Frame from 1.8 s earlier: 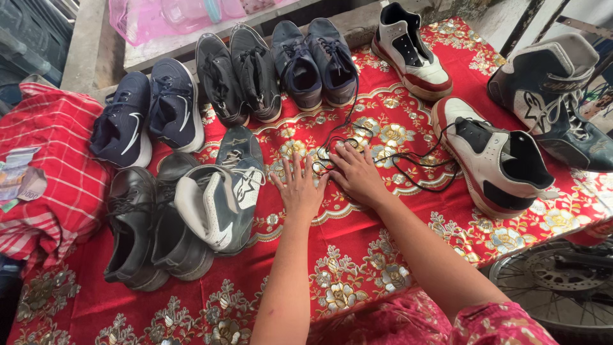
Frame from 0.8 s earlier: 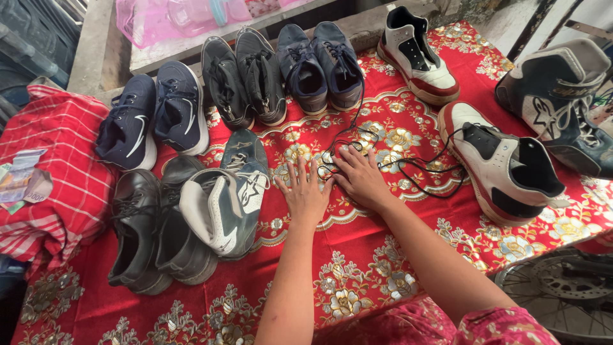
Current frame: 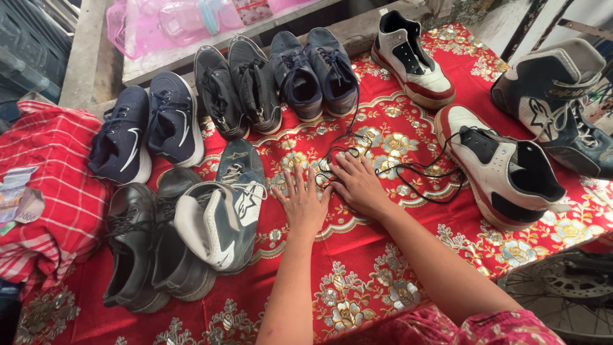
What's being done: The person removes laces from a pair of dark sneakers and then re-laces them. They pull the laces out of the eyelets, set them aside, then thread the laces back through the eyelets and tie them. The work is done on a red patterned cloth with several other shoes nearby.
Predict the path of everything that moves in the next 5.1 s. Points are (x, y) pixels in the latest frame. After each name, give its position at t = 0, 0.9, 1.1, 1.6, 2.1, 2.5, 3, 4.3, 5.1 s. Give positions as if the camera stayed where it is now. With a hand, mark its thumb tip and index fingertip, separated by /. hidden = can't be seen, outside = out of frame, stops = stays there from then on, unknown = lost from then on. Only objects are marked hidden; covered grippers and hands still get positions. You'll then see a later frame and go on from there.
navy canvas sneaker: (332, 72) (332, 72) (332, 72) (332, 72) (332, 72) (332, 72) (331, 67) (348, 188) (350, 189)
navy canvas sneaker: (296, 76) (296, 76) (296, 76) (296, 76) (296, 76) (296, 76) (295, 71) (309, 222) (309, 222)
black shoelace: (370, 170) (347, 175) (334, 172) (416, 168) (436, 169) stops
navy shoelace: (333, 61) (333, 61) (333, 61) (333, 61) (333, 61) (333, 61) (333, 61) (333, 61) (347, 168)
left hand: (330, 188)/(309, 167) (318, 174)/(319, 175) (324, 178)/(318, 174) (334, 185)/(334, 174) (340, 195)/(338, 181) (337, 176)/(333, 166) (319, 123)/(311, 91) (328, 197)/(322, 198) (344, 178)/(340, 176)
right hand: (334, 184)/(332, 164) (360, 160)/(356, 148) (336, 201)/(334, 176) (407, 142)/(412, 138) (377, 169)/(372, 163) (351, 156)/(350, 141) (337, 110)/(333, 85) (362, 204)/(363, 202) (358, 164)/(356, 163)

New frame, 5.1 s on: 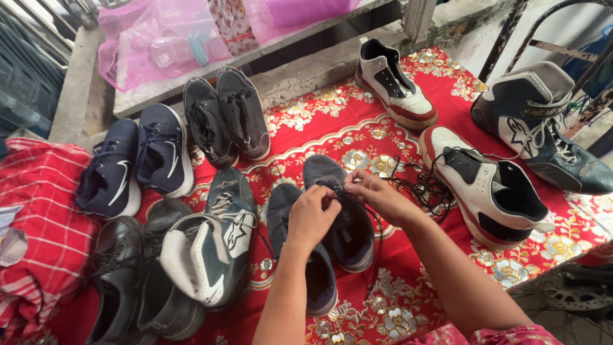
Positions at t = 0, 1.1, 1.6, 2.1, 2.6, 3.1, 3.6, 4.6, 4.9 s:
navy canvas sneaker: (341, 213) (338, 213) (340, 210) (341, 210) (339, 209) (337, 208) (339, 208) (342, 202) (343, 196)
navy shoelace: (338, 191) (337, 195) (332, 190) (333, 189) (333, 189) (332, 186) (334, 188) (336, 180) (345, 177)
left hand: (334, 203)/(330, 200) (320, 213)/(311, 202) (326, 215)/(316, 208) (327, 209)/(315, 201) (321, 212)/(311, 200) (326, 204)/(332, 190) (336, 191)/(335, 190) (331, 196)/(323, 191) (326, 190)/(318, 188)
right hand: (348, 188)/(346, 187) (352, 206)/(353, 171) (340, 211)/(335, 199) (334, 209)/(328, 194) (348, 182)/(348, 181) (347, 202)/(357, 175) (349, 205)/(353, 187) (345, 194)/(344, 187) (361, 173)/(360, 164)

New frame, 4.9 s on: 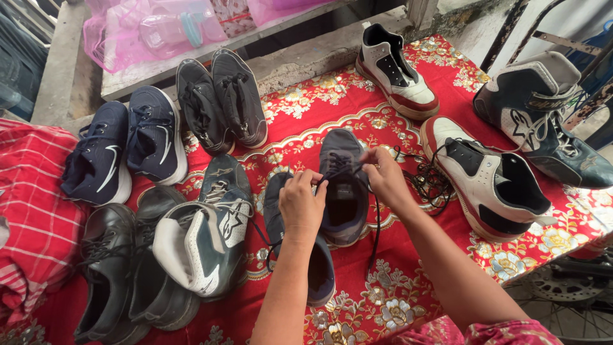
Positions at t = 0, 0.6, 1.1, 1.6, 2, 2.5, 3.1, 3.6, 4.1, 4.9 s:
navy canvas sneaker: (343, 188) (342, 192) (343, 192) (344, 193) (337, 195) (333, 197) (331, 196) (333, 196) (332, 197) (338, 197)
navy shoelace: (346, 169) (357, 166) (341, 172) (338, 170) (326, 177) (325, 175) (302, 175) (326, 176) (307, 177) (321, 172)
left hand: (326, 182)/(318, 179) (327, 185)/(319, 187) (328, 186)/(320, 188) (336, 190)/(343, 178) (302, 168)/(308, 175) (341, 188)/(334, 180) (267, 176)/(237, 170) (324, 170)/(321, 173) (291, 173)/(240, 175) (321, 192)/(333, 173)
right hand: (363, 165)/(361, 156) (376, 142)/(375, 138) (348, 172)/(347, 168) (351, 185)/(364, 173) (350, 195)/(357, 175) (343, 191)/(351, 171) (346, 190)/(356, 166) (347, 190)/(356, 166) (348, 187)/(357, 165) (356, 184)/(361, 166)

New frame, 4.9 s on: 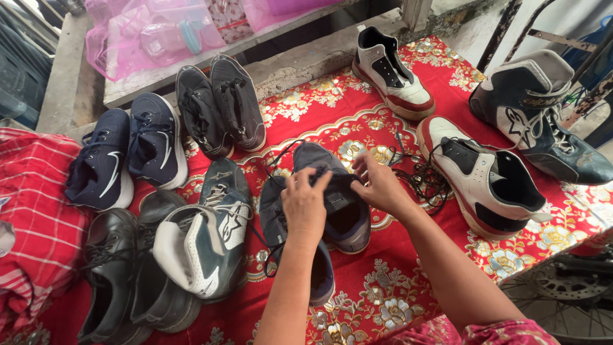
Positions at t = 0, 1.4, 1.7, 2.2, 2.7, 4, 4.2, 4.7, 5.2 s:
navy shoelace: (316, 172) (325, 180) (322, 178) (288, 184) (317, 175) (328, 170) (342, 168) (330, 169) (367, 165)
left hand: (316, 192)/(328, 174) (333, 195)/(340, 176) (338, 188)/(334, 180) (265, 174)/(242, 172) (322, 184)/(308, 184) (324, 183)/(315, 187) stops
right hand: (351, 184)/(356, 167) (343, 190)/(345, 173) (341, 190)/(345, 172) (342, 190)/(346, 171) (353, 180)/(356, 160) (333, 186)/(330, 178) (363, 160)/(362, 153) (336, 184)/(332, 171) (436, 121)/(437, 123)

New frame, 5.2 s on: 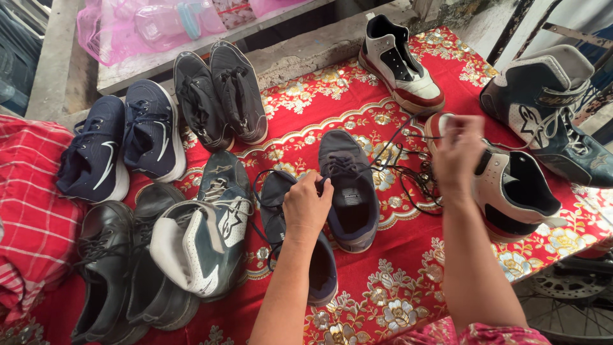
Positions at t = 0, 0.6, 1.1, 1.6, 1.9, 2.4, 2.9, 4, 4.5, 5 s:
navy canvas sneaker: (349, 191) (346, 191) (346, 198) (342, 201) (342, 200) (343, 200) (340, 200) (340, 198) (339, 194) (343, 193)
navy shoelace: (375, 161) (348, 168) (340, 173) (346, 174) (343, 175) (331, 171) (312, 175) (328, 171) (327, 169) (347, 163)
left hand: (329, 179)/(320, 183) (328, 187)/(341, 168) (324, 176)/(323, 178) (348, 184)/(341, 180) (346, 187)/(340, 185) (334, 167)/(330, 164) (309, 171)/(282, 157) (345, 194)/(322, 185) (322, 185)/(313, 180) (320, 181)/(310, 178)
right hand: (451, 117)/(452, 119) (356, 184)/(357, 163) (358, 180)/(363, 161) (350, 183)/(356, 163) (349, 183)/(355, 164) (351, 181)/(358, 162) (348, 181)/(356, 163) (353, 180)/(355, 163) (352, 181)/(341, 163) (373, 145)/(374, 148)

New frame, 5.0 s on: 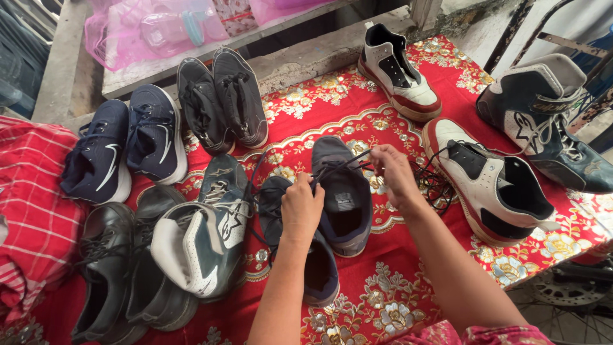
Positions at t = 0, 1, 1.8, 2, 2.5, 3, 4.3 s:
navy shoelace: (346, 167) (348, 169) (337, 171) (360, 172) (340, 174) (332, 174) (332, 178)
left hand: (319, 184)/(309, 182) (326, 188)/(316, 187) (326, 187)/(316, 185) (326, 187)/(315, 185) (324, 189)/(333, 164) (323, 172)/(319, 172) (342, 188)/(338, 187)
right hand: (372, 150)/(372, 152) (377, 164)/(370, 150) (341, 183)/(339, 178) (406, 139)/(409, 137) (347, 189)/(357, 167) (356, 184)/(358, 175) (350, 191)/(349, 182)

